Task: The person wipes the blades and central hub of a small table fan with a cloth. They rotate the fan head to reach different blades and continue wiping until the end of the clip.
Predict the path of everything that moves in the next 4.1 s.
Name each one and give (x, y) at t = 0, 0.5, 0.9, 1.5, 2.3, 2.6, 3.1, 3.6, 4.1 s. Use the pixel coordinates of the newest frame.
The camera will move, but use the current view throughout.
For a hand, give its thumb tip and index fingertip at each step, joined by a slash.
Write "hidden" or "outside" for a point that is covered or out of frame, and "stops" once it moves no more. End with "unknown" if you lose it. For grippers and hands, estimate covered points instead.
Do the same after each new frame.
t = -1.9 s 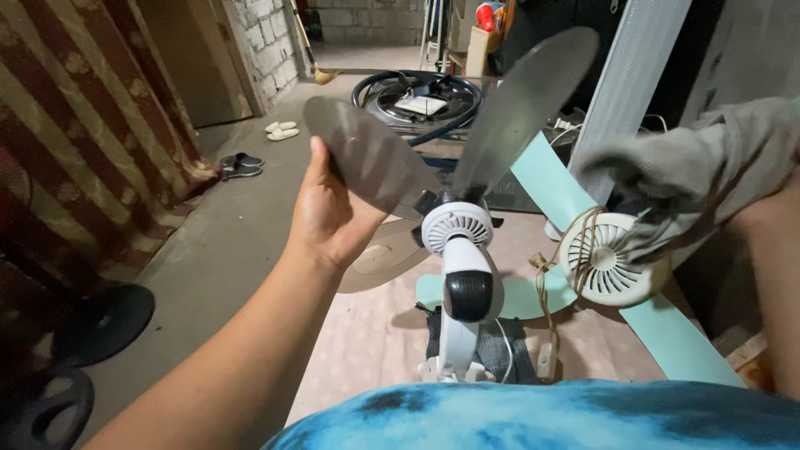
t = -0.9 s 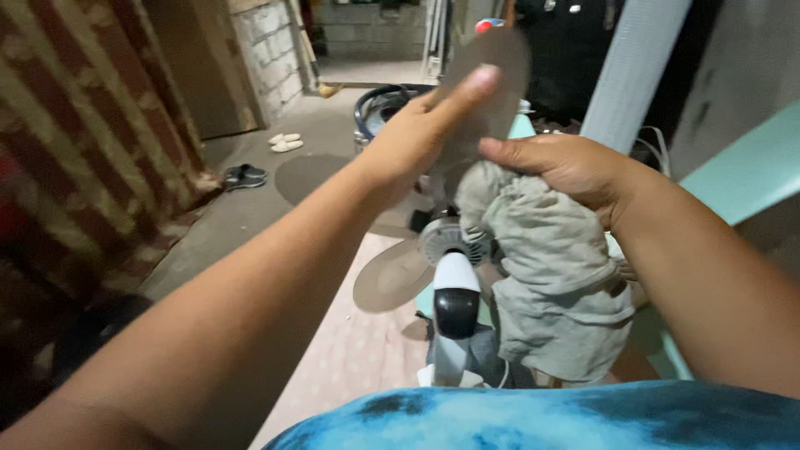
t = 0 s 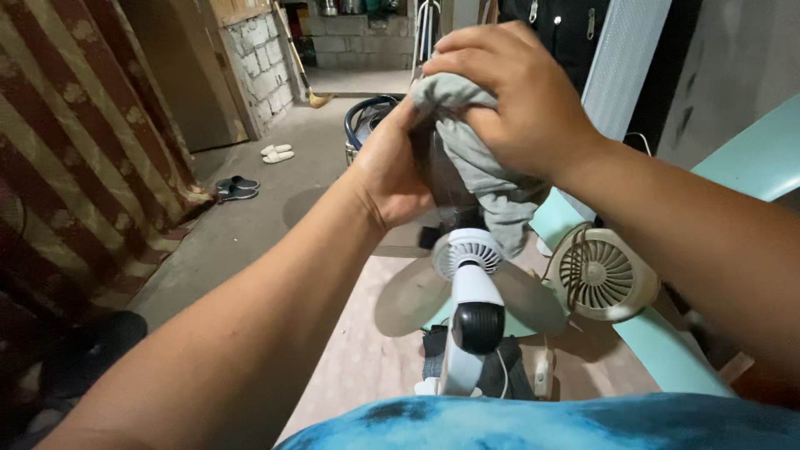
small white clip fan with grey blades: (468, 259) (470, 262) (453, 253) (453, 250) (456, 255) (459, 254) (466, 258) (450, 255) (426, 252)
grey cloth: (488, 162) (475, 139) (454, 169) (520, 227) (591, 289) (595, 259) (460, 168) (451, 170) (615, 93)
translucent grey fan blade: (448, 156) (445, 151) (420, 132) (413, 138) hidden hidden hidden hidden hidden
left hand: (417, 85)/(477, 100) (403, 93)/(465, 103) (397, 83)/(464, 102) (362, 98)/(432, 97) (325, 277)/(339, 282) (413, 118)/(432, 108) (438, 107)/(489, 127) (409, 98)/(464, 113) (405, 98)/(454, 103)
right hand: (463, 104)/(433, 68) (468, 86)/(429, 45) (486, 152)/(430, 112) (545, 215)/(499, 200) (568, 172)/(542, 211) (526, 145)/(534, 164) (454, 148)/(458, 95) (440, 163)/(416, 130) (656, 26)/(675, 10)

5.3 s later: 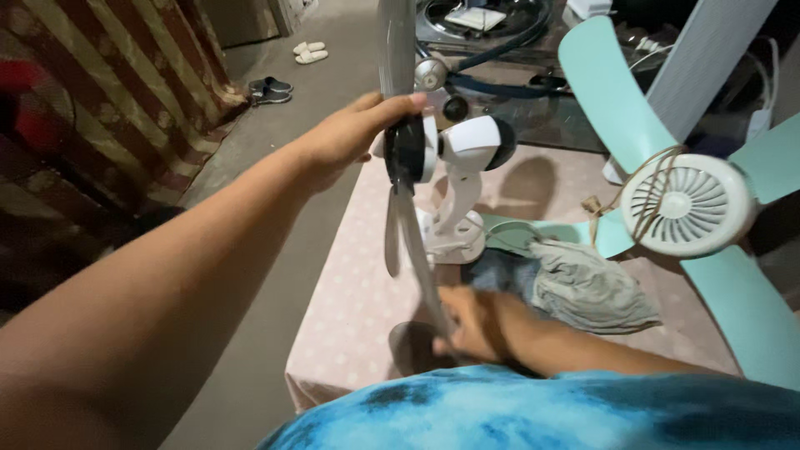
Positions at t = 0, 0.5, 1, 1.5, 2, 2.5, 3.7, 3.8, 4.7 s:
small white clip fan with grey blades: (431, 153) (449, 162) (433, 150) (397, 134) (387, 140) (385, 138) (395, 122) (394, 122) (383, 122)
grey cloth: (588, 285) (588, 285) (588, 285) (588, 285) (588, 285) (588, 285) (590, 266) (606, 230) (670, 188)
translucent grey fan blade: hidden (574, 274) outside outside outside outside outside outside outside
left hand: (413, 100)/(412, 108) (408, 147)/(431, 134) (442, 187)/(435, 157) (423, 167)/(357, 104) (407, 184)/(366, 99) (407, 182)/(369, 96) (414, 147)/(373, 89) (418, 152)/(370, 87) (399, 164)/(363, 82)
right hand: (446, 343)/(451, 308) (606, 298)/(602, 290) (601, 9)/(572, 17) outside/(477, 6) outside/(432, 6) (424, 8)/(431, 22) (603, 244)/(627, 222) (664, 165)/(693, 144) (593, 122)/(600, 140)

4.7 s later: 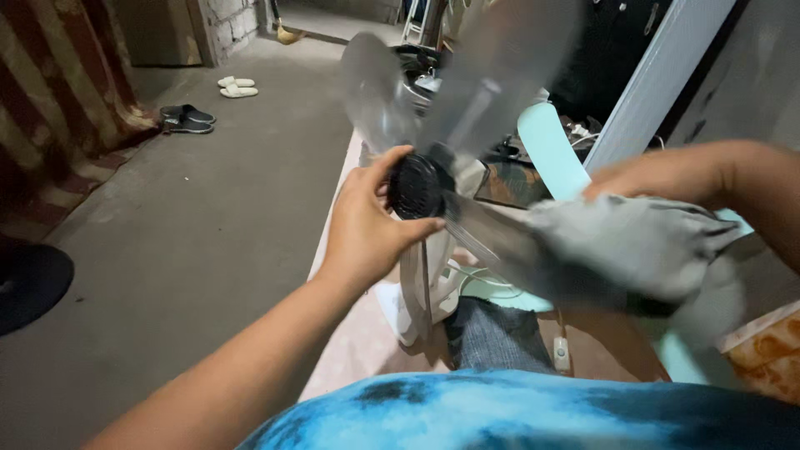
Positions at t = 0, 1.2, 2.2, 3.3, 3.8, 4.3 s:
small white clip fan with grey blades: (425, 188) (456, 192) (430, 188) (437, 179) (433, 168) (425, 163)
grey cloth: (650, 256) (595, 309) (606, 356) (595, 214) (499, 243) (573, 334)
translucent grey fan blade: (502, 72) (548, 103) hidden hidden hidden hidden
left hand: (438, 228)/(408, 149) (449, 181)/(428, 174) (408, 156)/(432, 176) (413, 173)/(445, 189) (430, 163)/(460, 168) (393, 156)/(422, 168)
right hand: (591, 200)/(588, 213) (588, 279)/(533, 235) (546, 303)/(533, 296) (601, 216)/(616, 133) (467, 208)/(460, 155) (545, 283)/(538, 253)

